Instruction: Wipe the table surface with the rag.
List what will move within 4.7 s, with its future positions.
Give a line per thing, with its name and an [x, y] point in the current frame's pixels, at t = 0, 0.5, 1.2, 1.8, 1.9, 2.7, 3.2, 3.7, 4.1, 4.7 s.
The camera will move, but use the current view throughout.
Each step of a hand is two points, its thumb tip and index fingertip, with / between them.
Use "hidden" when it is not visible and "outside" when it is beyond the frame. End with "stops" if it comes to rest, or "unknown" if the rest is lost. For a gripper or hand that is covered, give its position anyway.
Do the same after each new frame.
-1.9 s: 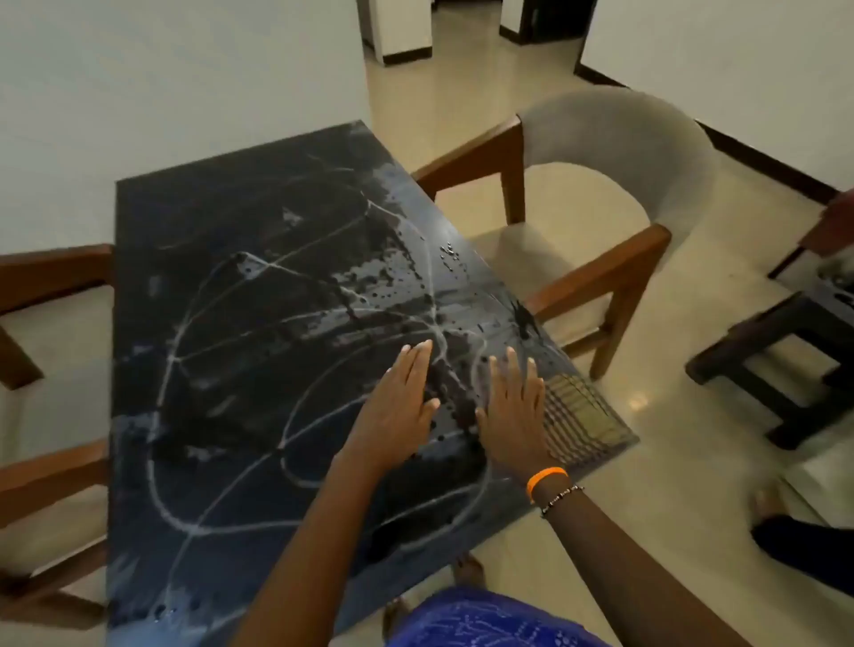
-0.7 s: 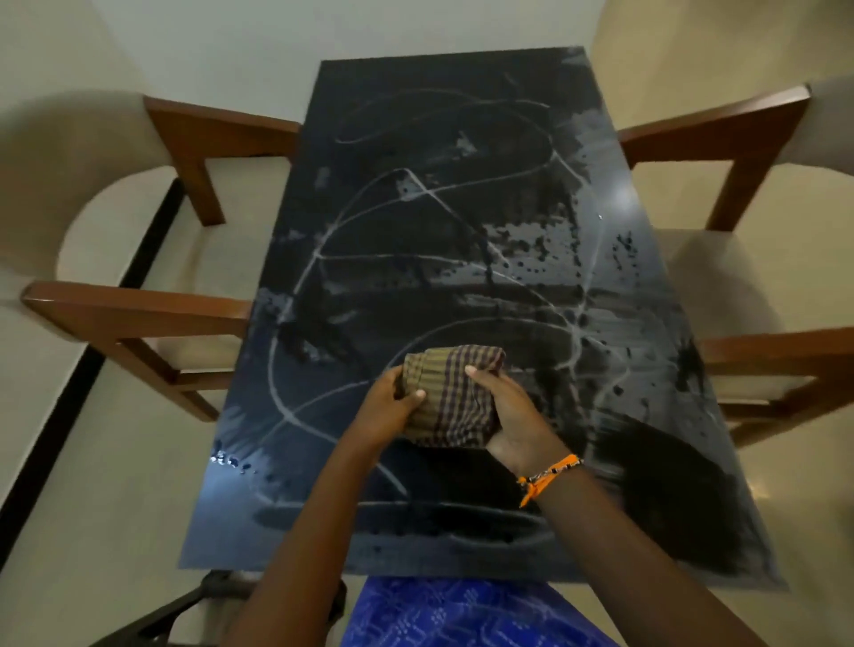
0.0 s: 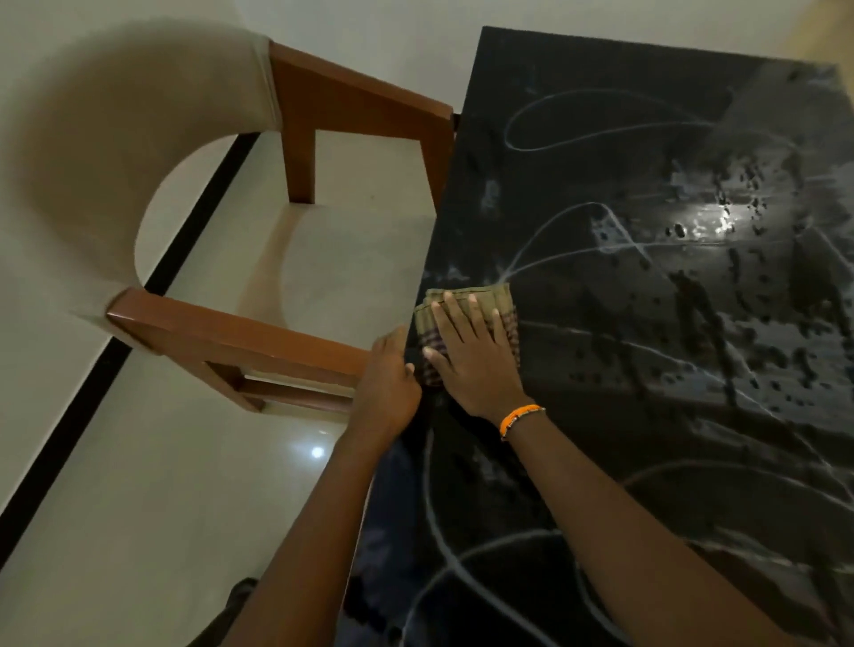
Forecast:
olive checked rag: [468, 331] [467, 199] [611, 226] [657, 270] [759, 290] [762, 234] outside outside outside outside
left hand: [406, 362]/[407, 327] [433, 295]/[429, 256] [418, 286]/[427, 246] [557, 319]/[551, 266] [592, 328]/[588, 276] [725, 365]/[722, 311] [780, 389]/[768, 327] [779, 390]/[769, 330] [834, 437]/[822, 354] [819, 421]/[795, 356]
right hand: [428, 346]/[438, 299] [434, 208]/[446, 174] [574, 230]/[600, 196] [625, 284]/[632, 246] [724, 294]/[739, 260] [711, 245]/[719, 208] outside [832, 353]/[826, 313] outside outside

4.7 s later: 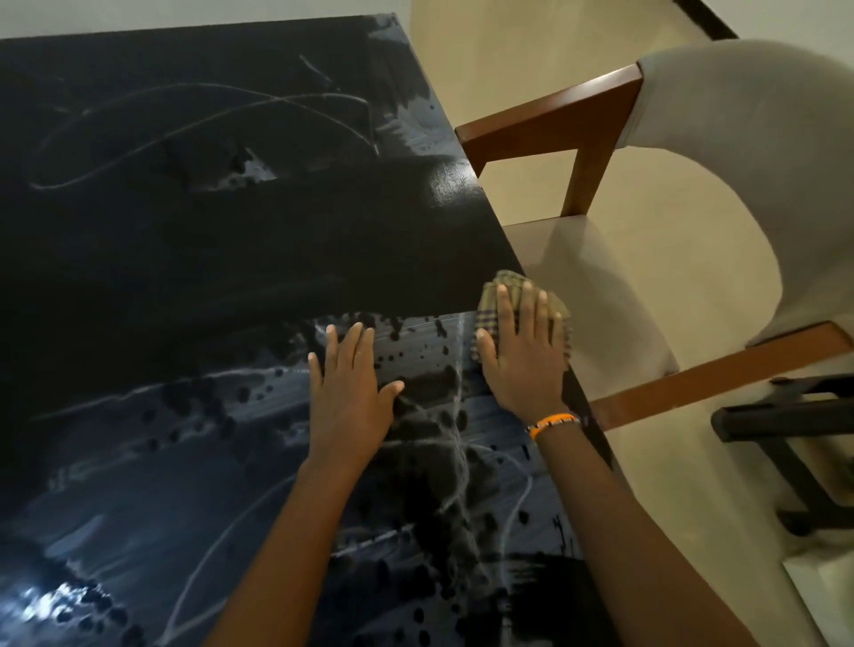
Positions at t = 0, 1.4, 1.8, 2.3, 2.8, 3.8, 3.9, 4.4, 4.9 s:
olive checked rag: [522, 320] outside outside [240, 385] [196, 418] [507, 386] [552, 374] [576, 428] [513, 447]
left hand: [399, 371]/[363, 318] outside outside outside [67, 583]/[95, 566] [404, 519]/[412, 499] [431, 517]/[436, 490] [441, 538]/[446, 511] [335, 583]/[345, 553]
right hand: [483, 331]/[505, 288] outside outside [197, 413]/[245, 351] [172, 474]/[166, 411] [479, 427]/[475, 368] [522, 402]/[528, 348] [546, 461]/[563, 406] [456, 471]/[472, 406]

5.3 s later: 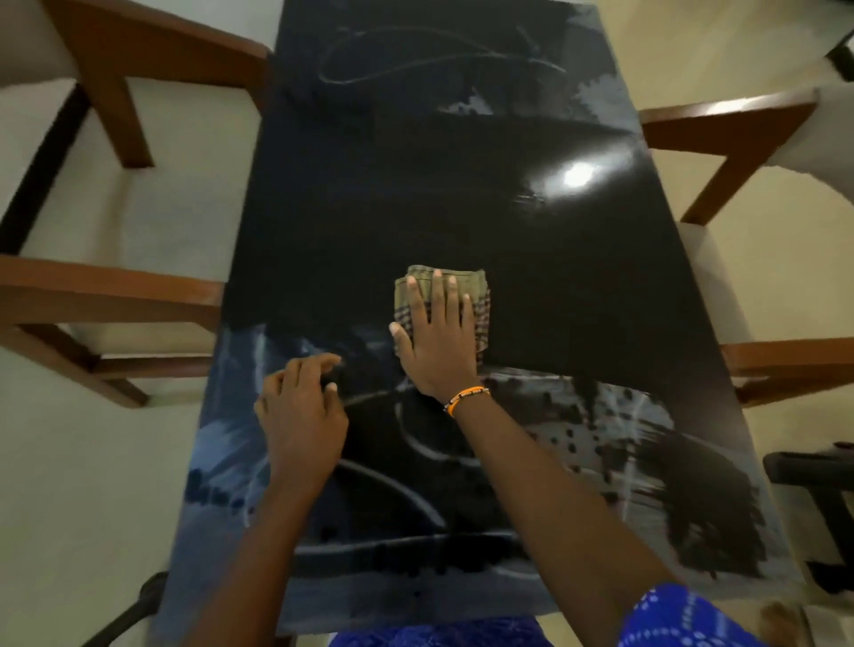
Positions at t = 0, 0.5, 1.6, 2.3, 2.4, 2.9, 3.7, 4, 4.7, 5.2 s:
olive checked rag: [442, 311] [264, 249] [226, 322] [315, 331] [378, 335] [394, 369] [669, 405] [582, 393] [712, 380] [755, 494]
left hand: [327, 389]/[333, 360] [186, 417]/[207, 392] [136, 485]/[165, 450] [199, 449]/[210, 416] [218, 442]/[223, 410] [199, 450]/[201, 399] [454, 457]/[459, 405] [468, 453]/[481, 414] [641, 476]/[642, 436] [634, 494]/[634, 455]
right hand: [395, 327]/[414, 281] [236, 286]/[235, 257] [195, 372]/[212, 355] [282, 355]/[291, 304] [345, 356]/[365, 306] [352, 380]/[384, 336] [633, 413]/[657, 376] [538, 400]/[565, 354] [695, 388]/[731, 355] [719, 489]/[752, 457]

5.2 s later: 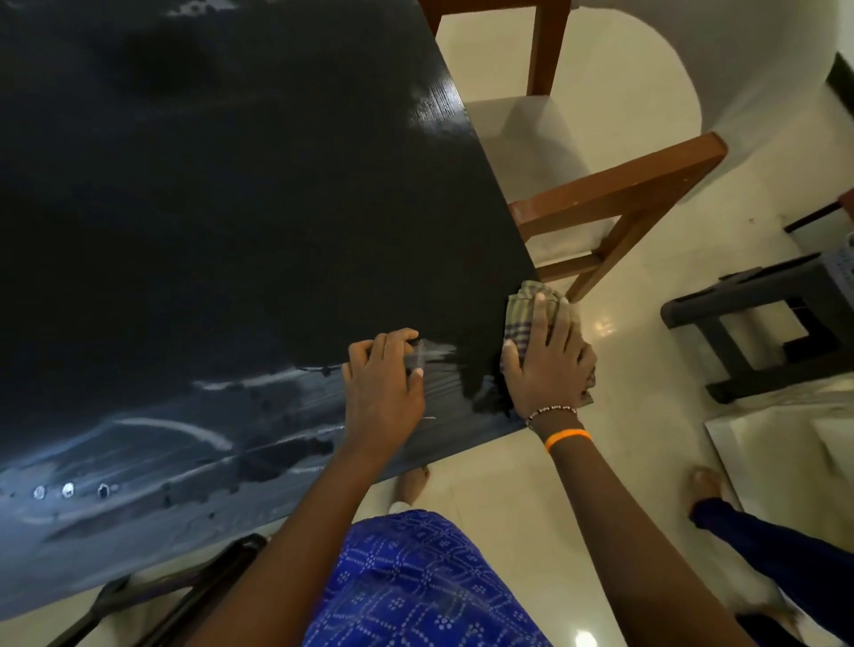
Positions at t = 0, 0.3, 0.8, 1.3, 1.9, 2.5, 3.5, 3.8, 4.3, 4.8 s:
olive checked rag: [544, 334] [464, 338] [118, 423] outside outside outside [159, 519] outside [302, 351] [191, 399]
left hand: [416, 365]/[412, 329] [300, 394]/[297, 352] outside outside outside outside outside outside outside/[16, 562] [63, 561]/[78, 543]
right hand: [511, 339]/[544, 302] [415, 357]/[445, 306] [80, 485]/[71, 409] outside outside outside [110, 564]/[127, 489] outside [273, 379]/[296, 326] [143, 423]/[156, 363]

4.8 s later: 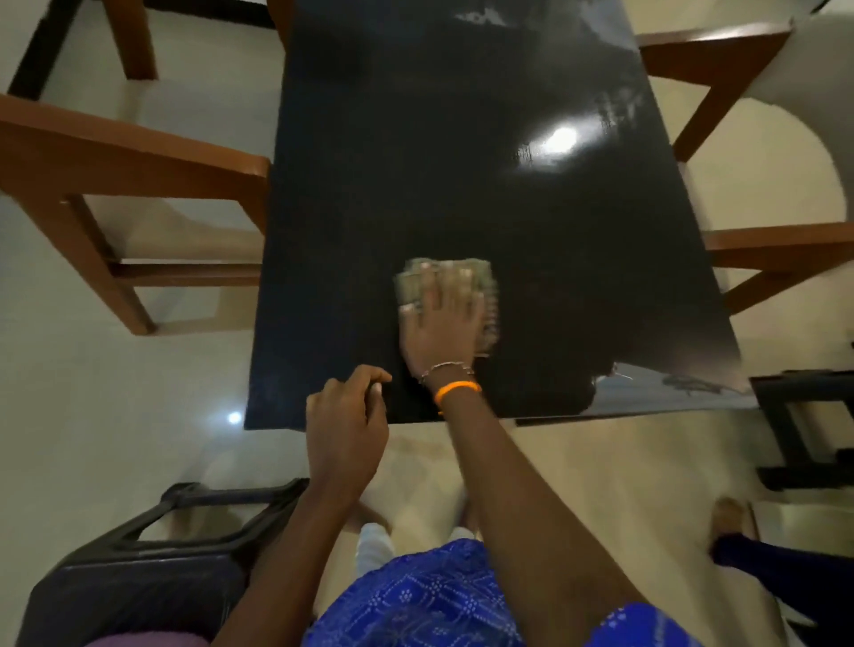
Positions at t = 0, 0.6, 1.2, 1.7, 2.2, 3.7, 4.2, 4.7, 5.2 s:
olive checked rag: [447, 304] [675, 313] [544, 370] [728, 375] [697, 266] [464, 416] [377, 425] [287, 435] [378, 414]
left hand: [375, 387]/[386, 377] [525, 413]/[534, 400] [514, 402]/[521, 391] [630, 405]/[634, 383] [649, 401]/[647, 378] [310, 452]/[292, 442] [256, 469]/[246, 464] [172, 510]/[170, 495] [206, 483]/[208, 470]
right hand: [409, 312]/[427, 269] [646, 322]/[663, 285] [513, 406]/[509, 359] [703, 397]/[705, 358] [685, 273]/[705, 244] [449, 422]/[500, 429] unknown

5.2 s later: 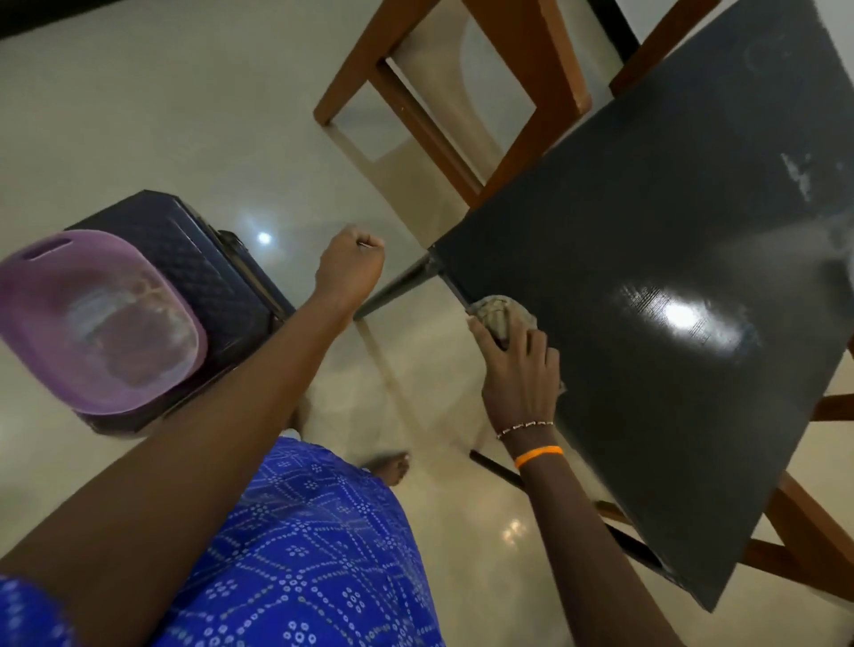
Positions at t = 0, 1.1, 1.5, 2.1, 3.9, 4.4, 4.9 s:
olive checked rag: [510, 331] [463, 271] [513, 337] [617, 472] outside [566, 485] [355, 250]
left hand: [375, 248]/[383, 243] [394, 279]/[399, 282] [432, 332]/[435, 332] [541, 462]/[544, 459] [615, 549]/[617, 554] [492, 417]/[493, 406] [290, 268]/[297, 265]
right hand: [507, 368]/[485, 322] [445, 293]/[464, 251] [487, 359]/[512, 324] [589, 487]/[621, 466] outside unknown

